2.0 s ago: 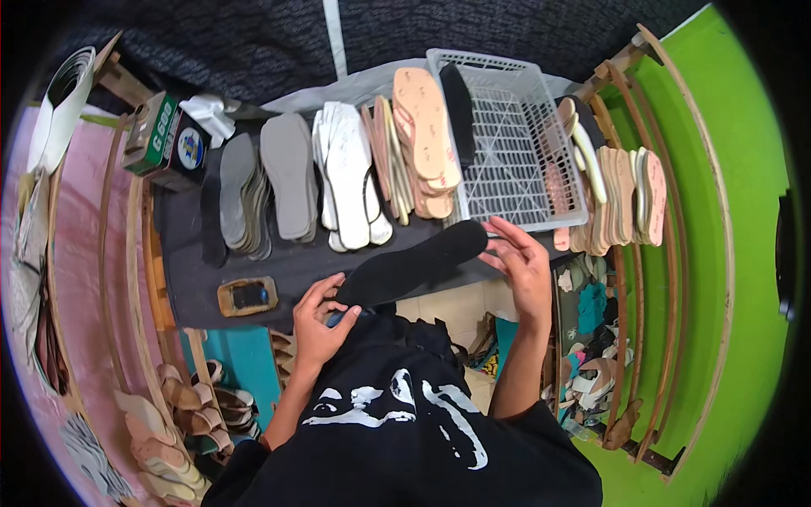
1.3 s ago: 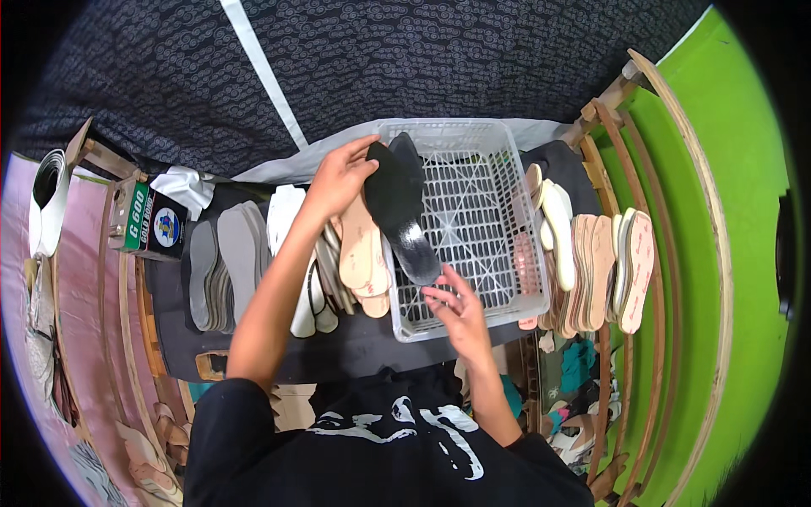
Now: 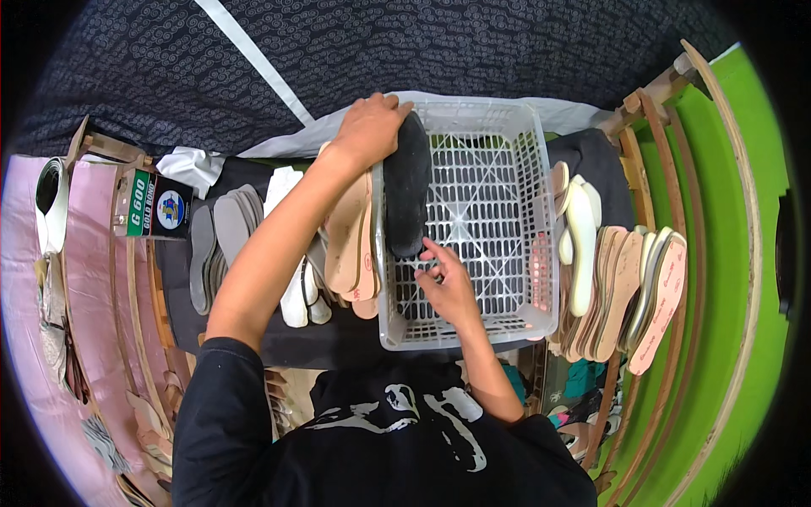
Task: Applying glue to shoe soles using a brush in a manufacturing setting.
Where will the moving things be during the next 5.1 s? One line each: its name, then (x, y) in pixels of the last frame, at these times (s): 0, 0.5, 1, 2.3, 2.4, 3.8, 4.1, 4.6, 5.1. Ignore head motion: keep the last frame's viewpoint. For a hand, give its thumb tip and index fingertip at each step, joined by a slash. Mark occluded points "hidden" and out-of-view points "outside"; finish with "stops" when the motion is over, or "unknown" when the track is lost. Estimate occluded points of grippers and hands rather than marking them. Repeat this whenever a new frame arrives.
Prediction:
black shoe sole: (407, 185) (387, 200) stops
black shoe sole: (197, 260) (197, 260) (197, 260) (219, 261) (222, 261) (207, 293) (213, 322) (340, 342) (328, 323)
left hand: (389, 127)/(405, 108) (295, 325)/(297, 319) (315, 366)/(297, 337) (212, 304)/(205, 284) (214, 306)/(208, 284) (172, 285)/(190, 273) (139, 335)/(152, 316) (255, 371)/(271, 360) (251, 362)/(263, 348)
right hand: (416, 274)/(422, 240) (361, 323)/(354, 309) (336, 363)/(330, 335) (201, 307)/(223, 286) (209, 302)/(227, 285) (194, 329)/(194, 323) (224, 362)/(224, 350) (374, 348)/(373, 338) (346, 339)/(344, 329)

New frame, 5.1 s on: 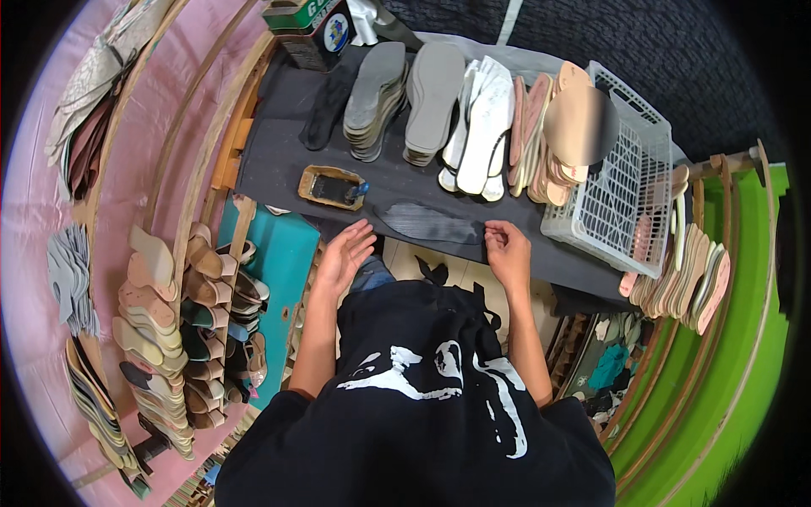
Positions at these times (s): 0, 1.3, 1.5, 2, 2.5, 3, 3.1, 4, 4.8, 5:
blue-handled glue brush: (357, 191) (441, 205) (444, 216) (518, 239) (501, 231) (477, 232) (478, 231) (532, 238) (481, 227) (485, 226)
left hand: (352, 229)/(364, 221) (338, 211)/(335, 170) (379, 242)/(387, 208) (397, 239)/(400, 208) (402, 240)/(405, 215) (394, 247)/(402, 224) (390, 248)/(399, 225) (377, 242)/(394, 226) stops
right hand: (487, 234)/(486, 223) (443, 193)/(446, 200) (437, 209)/(447, 216) (508, 229)/(512, 236) (489, 223)/(495, 229) (470, 222)/(475, 229) (476, 222)/(480, 228) (524, 224)/(524, 231) (472, 216)/(474, 223) (478, 215)/(480, 222)

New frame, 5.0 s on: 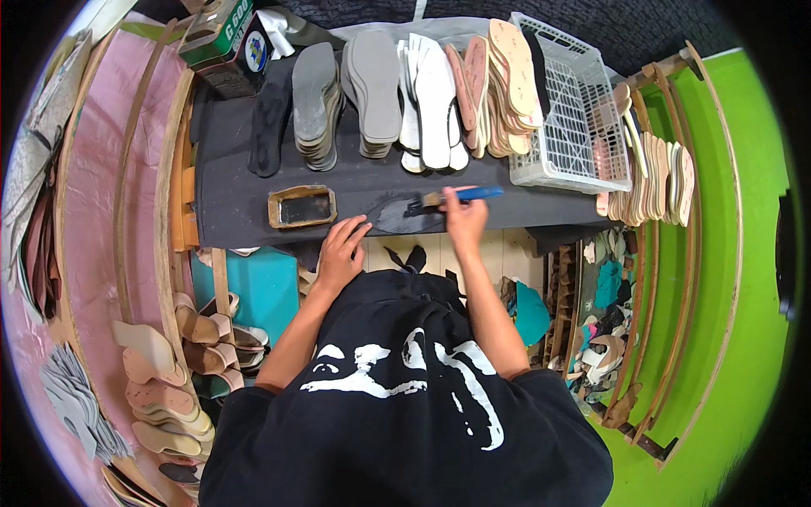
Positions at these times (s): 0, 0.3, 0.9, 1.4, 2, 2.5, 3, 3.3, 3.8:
blue-handled glue brush: (460, 195) (450, 197) (416, 193) (414, 194) (406, 190) (406, 191) (397, 198) (399, 197) (409, 189)
right hand: (448, 188)/(452, 193) (436, 190)/(441, 197) (404, 188)/(410, 194) (403, 191)/(410, 196) (387, 193)/(396, 196) (388, 194)/(395, 195) (383, 201)/(391, 200) (386, 202)/(393, 202) (392, 197)/(399, 196)

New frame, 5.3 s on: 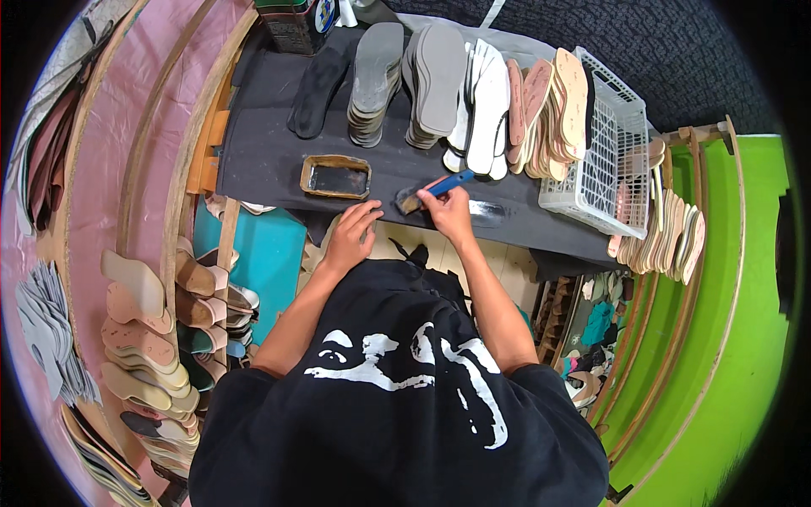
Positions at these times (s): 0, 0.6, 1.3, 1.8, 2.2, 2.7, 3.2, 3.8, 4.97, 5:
blue-handled glue brush: (436, 189) (434, 182) (425, 184) (425, 190) (507, 218) (504, 223) (451, 243) (449, 237) (477, 224) (462, 224)
left hand: (370, 228)/(380, 213) (370, 228)/(380, 213) (370, 228)/(380, 213) (371, 227)/(380, 213) (383, 225)/(392, 204) (406, 227)/(415, 198) (406, 225)/(416, 196) (405, 225)/(413, 194) (396, 220)/(398, 197) (395, 219)/(398, 197)
right hand: (415, 197)/(421, 198) (417, 184)/(423, 186) (410, 186)/(417, 189) (412, 188)/(419, 192) (487, 211)/(491, 216) (487, 218)/(494, 220) (446, 232)/(452, 232) (444, 232)/(450, 230) (479, 213)/(485, 215) (464, 216)/(471, 216)

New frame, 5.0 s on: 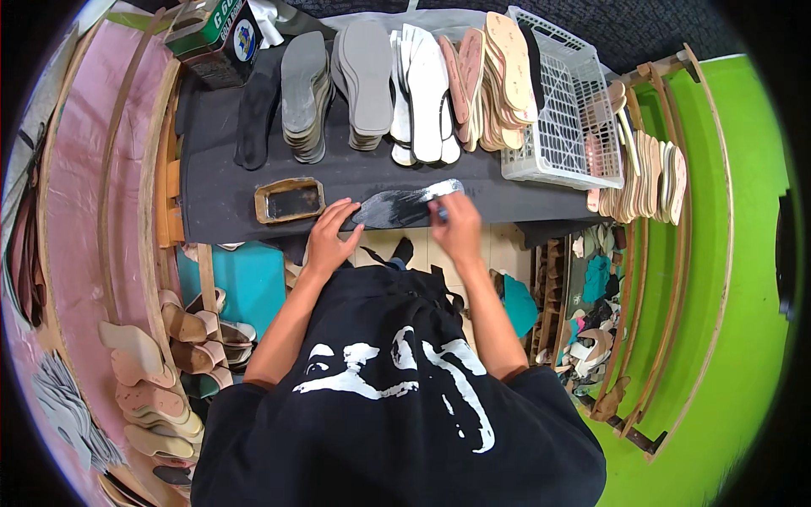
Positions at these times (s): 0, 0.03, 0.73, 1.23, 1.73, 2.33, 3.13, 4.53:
blue-handled glue brush: (440, 212) (425, 216) (424, 207) (433, 184) (423, 194) (481, 185) (396, 237) (421, 201)
left hand: (359, 226)/(356, 204) (359, 226)/(355, 205) (346, 237)/(348, 221) (343, 239)/(351, 222) (341, 240)/(350, 227) (337, 238)/(347, 228) (354, 238)/(347, 215) (352, 232)/(345, 214)
right hand: (440, 200)/(446, 201) (425, 207)/(431, 206) (415, 205)/(417, 201) (417, 181)/(423, 186) (402, 193)/(408, 198) (464, 183)/(471, 185) (403, 238)/(403, 228) (412, 203)/(417, 202)

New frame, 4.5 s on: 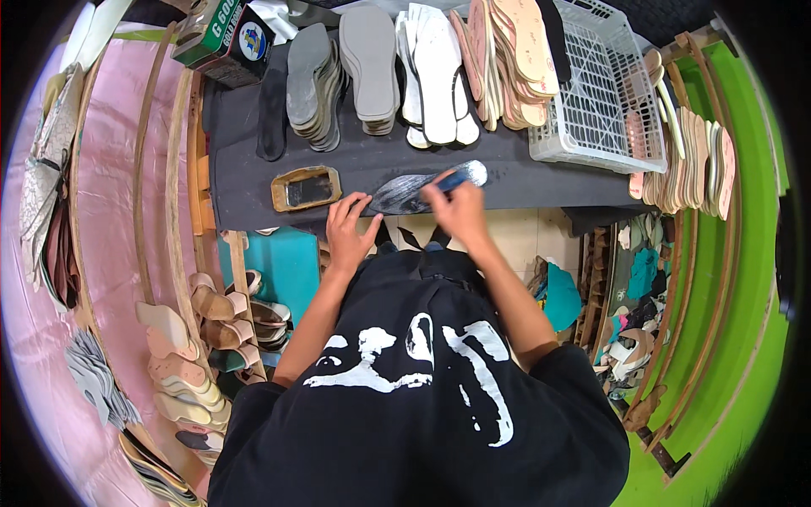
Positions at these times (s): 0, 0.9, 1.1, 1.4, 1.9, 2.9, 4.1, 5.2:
blue-handled glue brush: (442, 185) (451, 197) (412, 217) (492, 179) (486, 183) (390, 222) (337, 170) (324, 168)
left hand: (376, 217)/(367, 199) (370, 223)/(372, 204) (370, 224)/(372, 204) (368, 225)/(375, 207) (365, 223)/(375, 206) (363, 222)/(369, 204) (310, 214)/(288, 192) (388, 221)/(371, 192)
right hand: (432, 187)/(439, 187) (448, 190)/(448, 187) (400, 213)/(398, 208) (469, 178)/(470, 174) (457, 182)/(462, 185) (389, 226)/(389, 215) (321, 177)/(329, 169) (481, 192)/(481, 159)

